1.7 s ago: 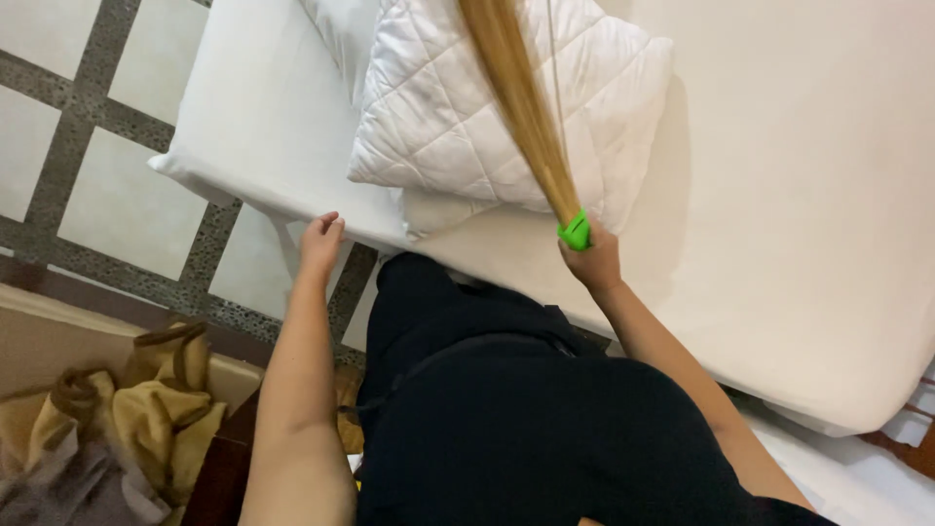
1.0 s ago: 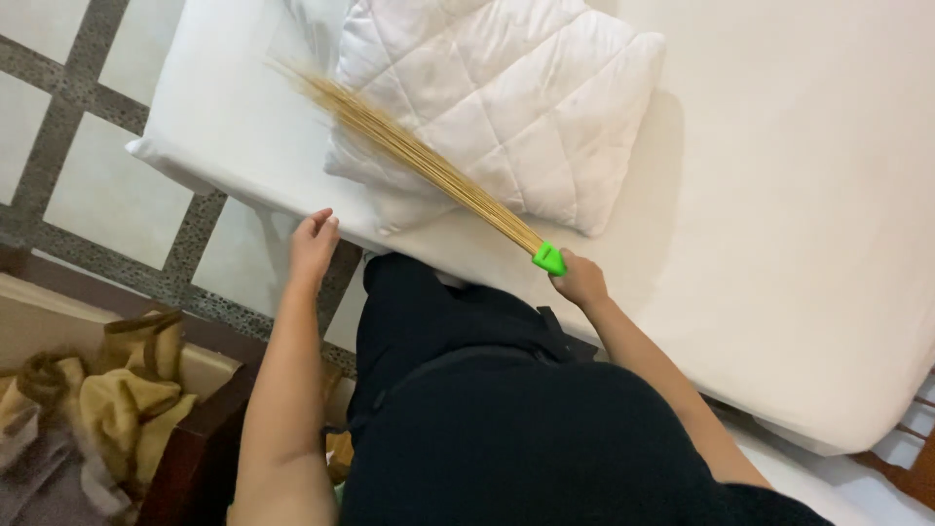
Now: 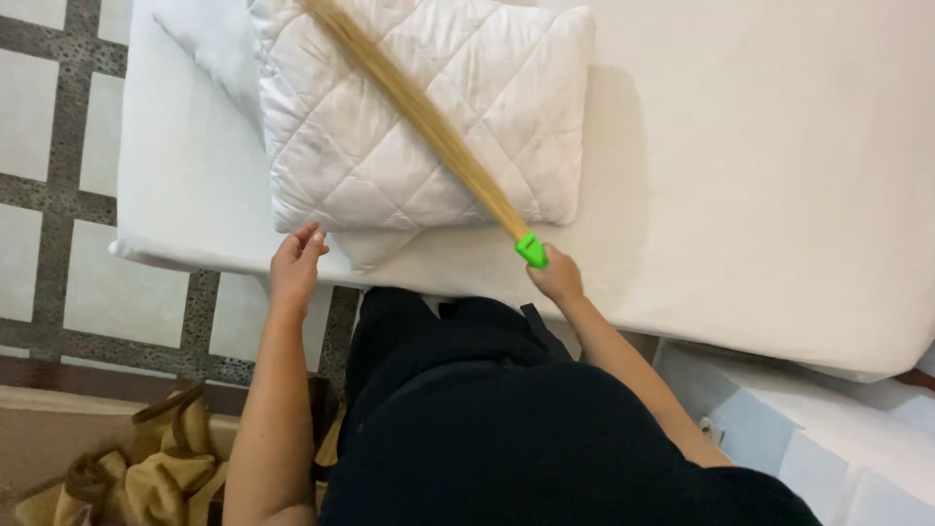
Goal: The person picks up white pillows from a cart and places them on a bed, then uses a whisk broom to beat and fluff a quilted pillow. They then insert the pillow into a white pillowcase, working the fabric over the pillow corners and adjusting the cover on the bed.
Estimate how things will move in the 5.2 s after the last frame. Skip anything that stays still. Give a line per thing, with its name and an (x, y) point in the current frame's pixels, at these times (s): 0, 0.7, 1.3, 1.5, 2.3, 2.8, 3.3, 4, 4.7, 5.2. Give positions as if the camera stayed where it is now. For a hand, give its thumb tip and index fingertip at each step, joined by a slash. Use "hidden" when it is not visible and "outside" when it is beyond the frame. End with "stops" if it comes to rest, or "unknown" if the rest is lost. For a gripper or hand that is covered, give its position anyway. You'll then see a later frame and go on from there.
straw whisk broom with green handle: (441, 139) (721, 159) (645, 172) (578, 160) (589, 176) (470, 145) (401, 156) (414, 213) (530, 112) (615, 133)
left hand: (321, 234)/(320, 224) (352, 225)/(349, 213) (356, 231)/(353, 217) (355, 231)/(353, 218) (356, 231)/(352, 219) (340, 244)/(335, 233) (322, 256)/(317, 247) (317, 269)/(312, 261) (317, 266)/(314, 256) (324, 255)/(320, 245)
right hand: (533, 260)/(541, 253) (596, 225)/(603, 232) (581, 254)/(587, 255) (579, 264)/(585, 265) (560, 274)/(565, 276) (525, 275)/(532, 269) (507, 254)/(513, 245) (515, 254)/(521, 246) (533, 233)/(542, 220) (560, 233)/(569, 232)

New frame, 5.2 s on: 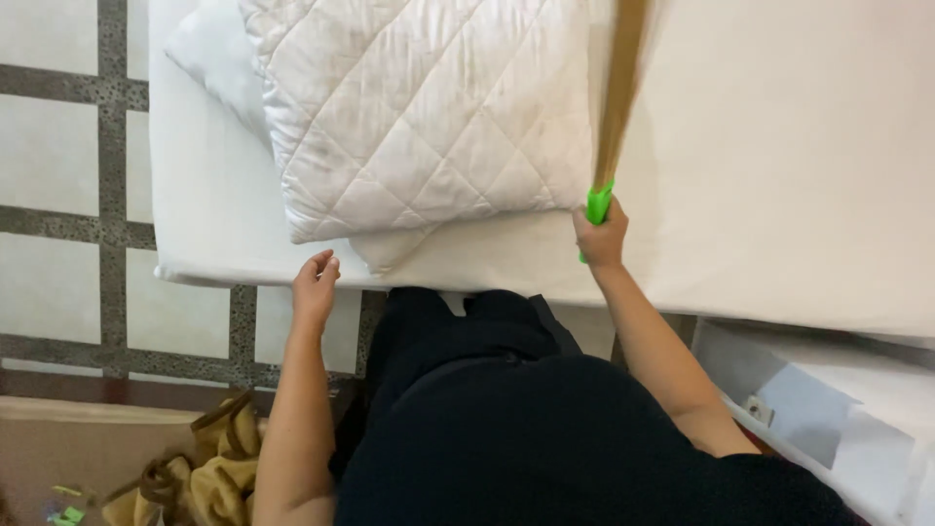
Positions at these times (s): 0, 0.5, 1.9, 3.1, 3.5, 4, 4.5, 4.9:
straw whisk broom with green handle: (617, 102) (650, 137) (422, 203) (660, 85) stops
white quilted pillow: (427, 99) (427, 99) (428, 100) (459, 106) (501, 180) (501, 184) (493, 206) (493, 206)
plain white pillow: (222, 61) (222, 61) (222, 61) (222, 61) (222, 61) (222, 61) (313, 42) (336, 58)
left hand: (335, 259)/(331, 249) (349, 246)/(345, 237) (346, 229)/(329, 218) (304, 147)/(300, 154) (333, 167)/(330, 160) (303, 96)/(255, 63) (344, 118)/(294, 94) (345, 125)/(295, 99)
right hand: (568, 213)/(577, 211) (588, 223)/(594, 220) (522, 276)/(527, 267) (627, 139)/(629, 145) (605, 234)/(628, 229) (436, 126)/(480, 116) outside/(459, 9) outside

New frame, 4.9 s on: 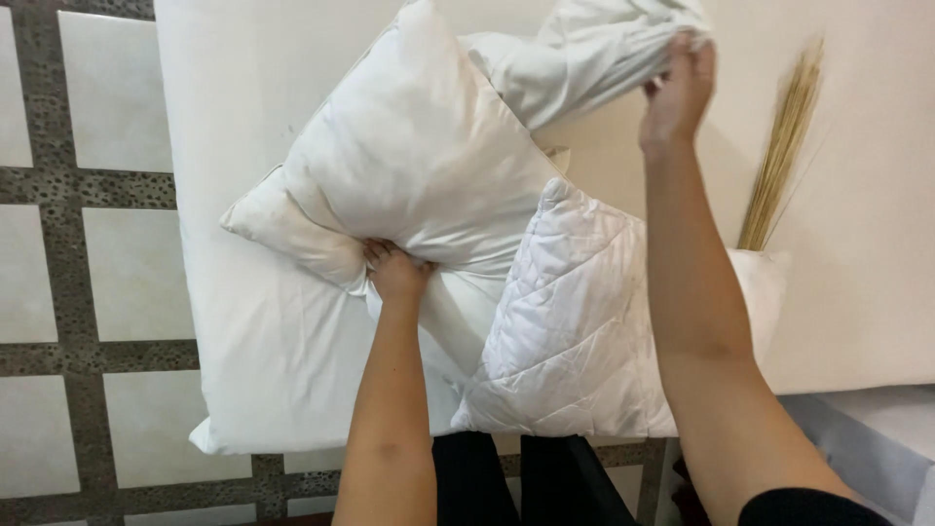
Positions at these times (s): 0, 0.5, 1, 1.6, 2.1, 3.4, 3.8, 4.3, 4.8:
plain white pillow: (409, 175) (377, 215) stops
white pillowcase: (592, 58) (819, 200) (698, 373) (680, 381) (688, 434) (647, 499) (667, 499) (370, 520) outside
left hand: (438, 261)/(372, 235) (491, 299)/(440, 256) (554, 399)/(527, 372) (638, 413)/(625, 414) (564, 476)/(574, 442) outside outside outside outside
right hand: (675, 40)/(676, 31) (863, 261)/(868, 238) (692, 429)/(687, 413) (686, 429)/(671, 404) (708, 444)/(700, 401) (756, 391)/(767, 372) (835, 457)/(796, 431) (526, 377)/(502, 362) (561, 377)/(535, 376)

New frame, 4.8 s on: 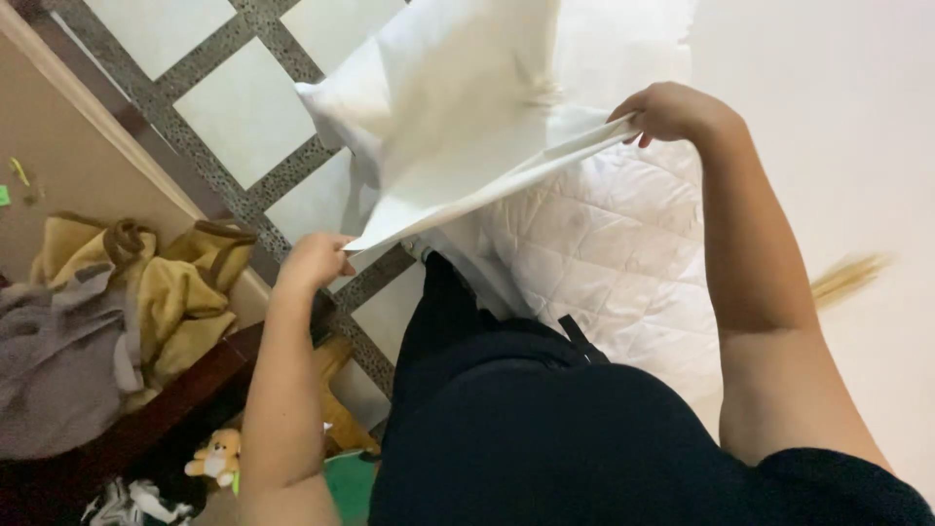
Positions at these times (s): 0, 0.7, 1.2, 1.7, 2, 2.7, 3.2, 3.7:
white pillowcase: (467, 117) (391, 63) (467, 119) (472, 159) (383, 51) (533, 150) outside (535, 14)
left hand: (333, 251)/(350, 239) (145, 69)/(133, 29) (341, 238)/(360, 223) (310, 186)/(322, 179) (121, 62)/(134, 44) (334, 258)/(346, 249) outside (401, 85)/(407, 77)

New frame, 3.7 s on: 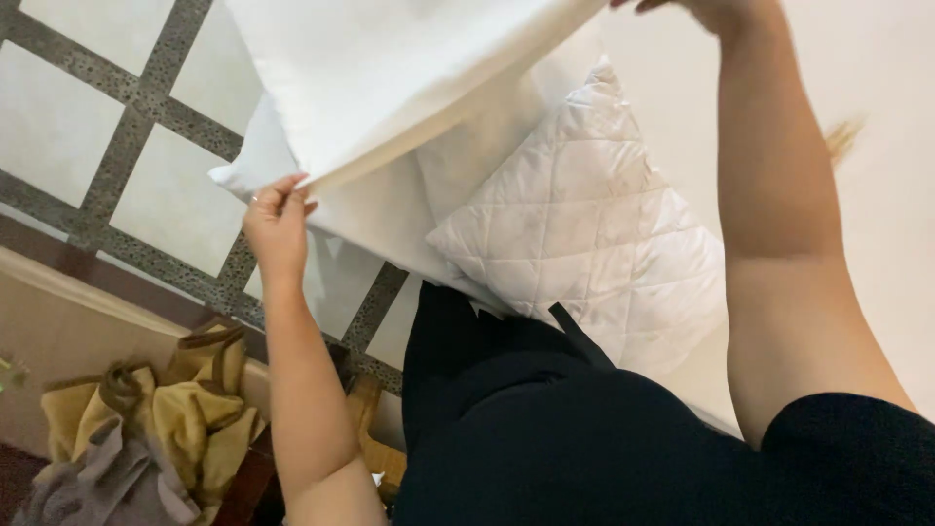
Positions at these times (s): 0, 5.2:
white pillowcase: (402, 66) (459, 89)
left hand: (300, 187)/(303, 176) (384, 172)/(384, 202)
right hand: outside (612, 98)/(606, 99)

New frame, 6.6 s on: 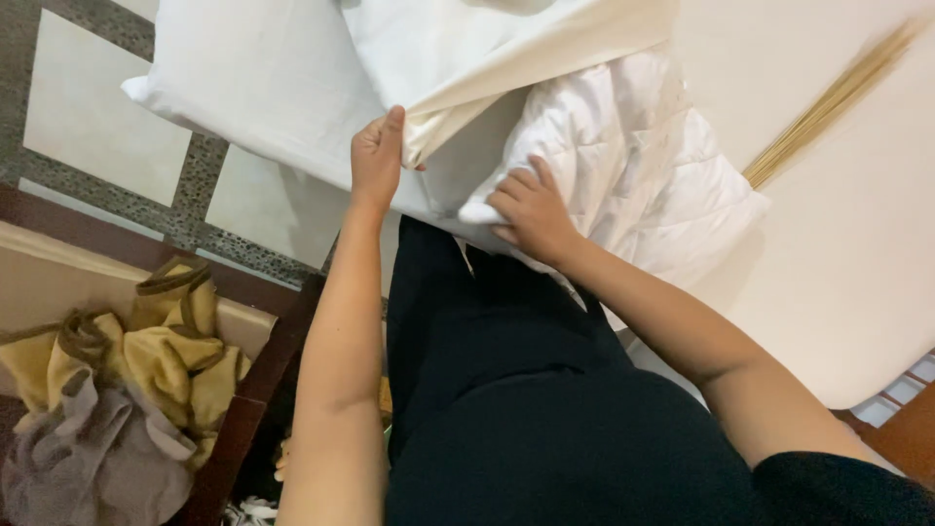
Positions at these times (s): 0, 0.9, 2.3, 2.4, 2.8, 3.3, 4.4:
white quilted pillow: (621, 168) (624, 175) (606, 201) (609, 197) (609, 196) (625, 211) (622, 214)
white pillowcase: (467, 51) (463, 85) (498, 84) (503, 83) (503, 70) (513, 94) (523, 115)
left hand: (396, 109)/(421, 128) (485, 211)/(491, 214) (511, 214)/(511, 204) (512, 217)/(513, 211) (528, 234)/(524, 230) (582, 130)/(625, 86) (597, 215)/(613, 197)
right hand: (494, 230)/(490, 204) (515, 224)/(518, 189) (624, 117)/(634, 134) (670, 79)/(659, 87) (670, 33)/(648, 46) (617, 166)/(606, 147) (662, 169)/(665, 180)

